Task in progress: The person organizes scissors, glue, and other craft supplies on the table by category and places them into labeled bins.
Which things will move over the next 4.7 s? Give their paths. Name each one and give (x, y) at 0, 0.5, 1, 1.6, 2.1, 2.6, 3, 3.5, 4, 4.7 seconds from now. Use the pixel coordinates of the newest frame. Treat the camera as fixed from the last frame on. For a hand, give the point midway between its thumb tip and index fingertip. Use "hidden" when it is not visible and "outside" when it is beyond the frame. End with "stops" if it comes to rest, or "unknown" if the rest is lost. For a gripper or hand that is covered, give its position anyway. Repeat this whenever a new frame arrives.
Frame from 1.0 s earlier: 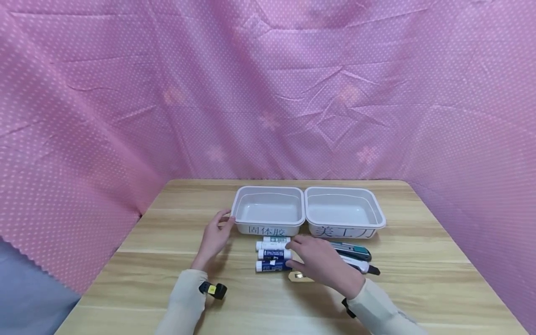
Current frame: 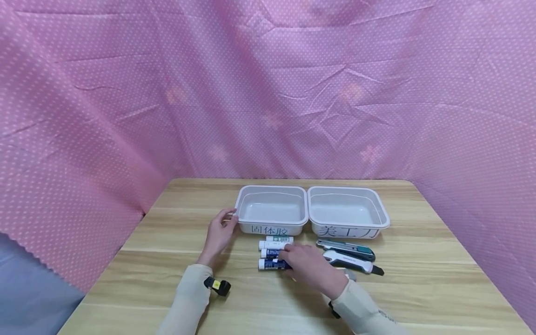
dark blue glue stick with one white end: (276, 264) (274, 264) (273, 264) (272, 256) (273, 245) (273, 235) (275, 229) (279, 222) (283, 217) (287, 216)
right hand: (278, 268) (278, 267) (278, 267) (275, 258) (276, 248) (276, 238) (278, 233) (282, 228) (285, 223) (288, 221)

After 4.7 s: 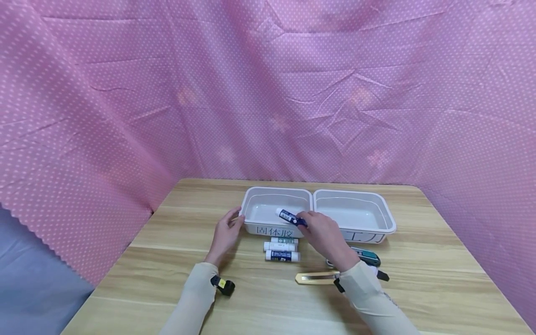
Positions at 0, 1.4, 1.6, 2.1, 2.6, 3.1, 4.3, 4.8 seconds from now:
right hand: (293, 223) (294, 222) (294, 222) (294, 221) (290, 228) (283, 238) (282, 257) (285, 258)

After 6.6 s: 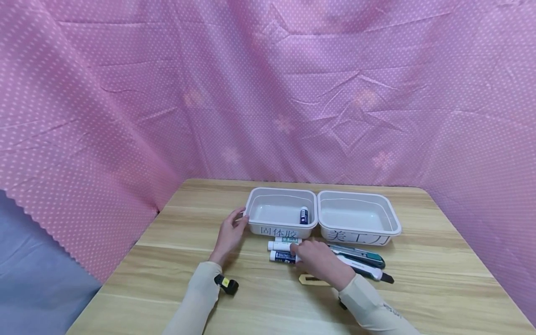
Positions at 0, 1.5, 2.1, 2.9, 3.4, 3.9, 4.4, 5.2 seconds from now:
blue glue stick with two white ends: (286, 258) (281, 248) (283, 229) (294, 212) (297, 214) (299, 216) stops
right hand: (291, 259) (284, 250) (287, 234) (297, 218) (298, 219) stops

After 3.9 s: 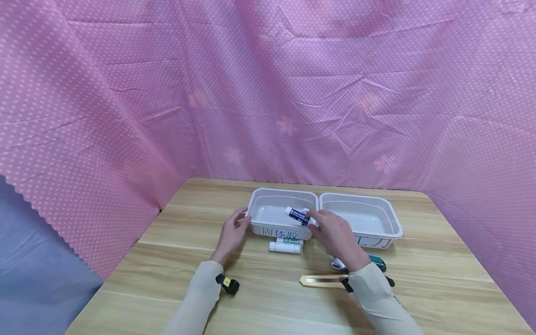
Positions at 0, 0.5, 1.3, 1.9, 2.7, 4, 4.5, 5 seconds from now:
blue glue stick with two white ends: (301, 217) (301, 218) (303, 220) (307, 220) (306, 220) (280, 212) stops
white glue stick: (286, 248) (286, 248) (286, 248) (286, 248) (286, 248) (286, 248) (281, 268) (281, 271)
right hand: (303, 221) (303, 222) (303, 222) (301, 220) (300, 221) (282, 253) (279, 267) (276, 270)

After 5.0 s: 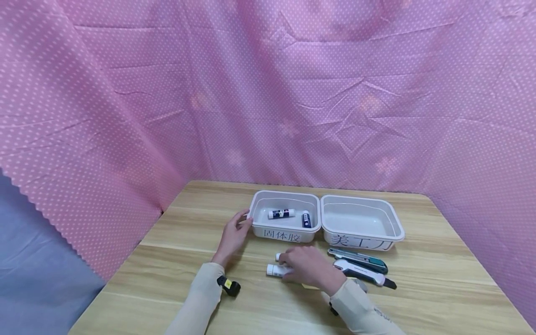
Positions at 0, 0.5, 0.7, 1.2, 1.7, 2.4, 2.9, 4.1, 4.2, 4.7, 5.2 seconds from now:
white glue stick: (282, 271) (282, 270) (282, 270) (281, 268) (284, 258) (290, 237) (293, 225) (295, 223) (295, 223) (295, 223) hidden
right hand: (277, 271) (279, 272) (279, 272) (278, 267) (280, 258) (284, 238) (288, 227) (291, 224) stops

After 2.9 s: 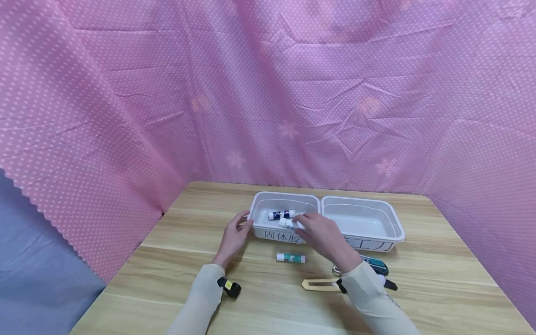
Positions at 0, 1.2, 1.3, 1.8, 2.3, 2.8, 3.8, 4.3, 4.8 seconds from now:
right hand: (289, 228) (291, 224) (291, 225) (292, 224) (293, 225) (291, 233) (290, 262) stops

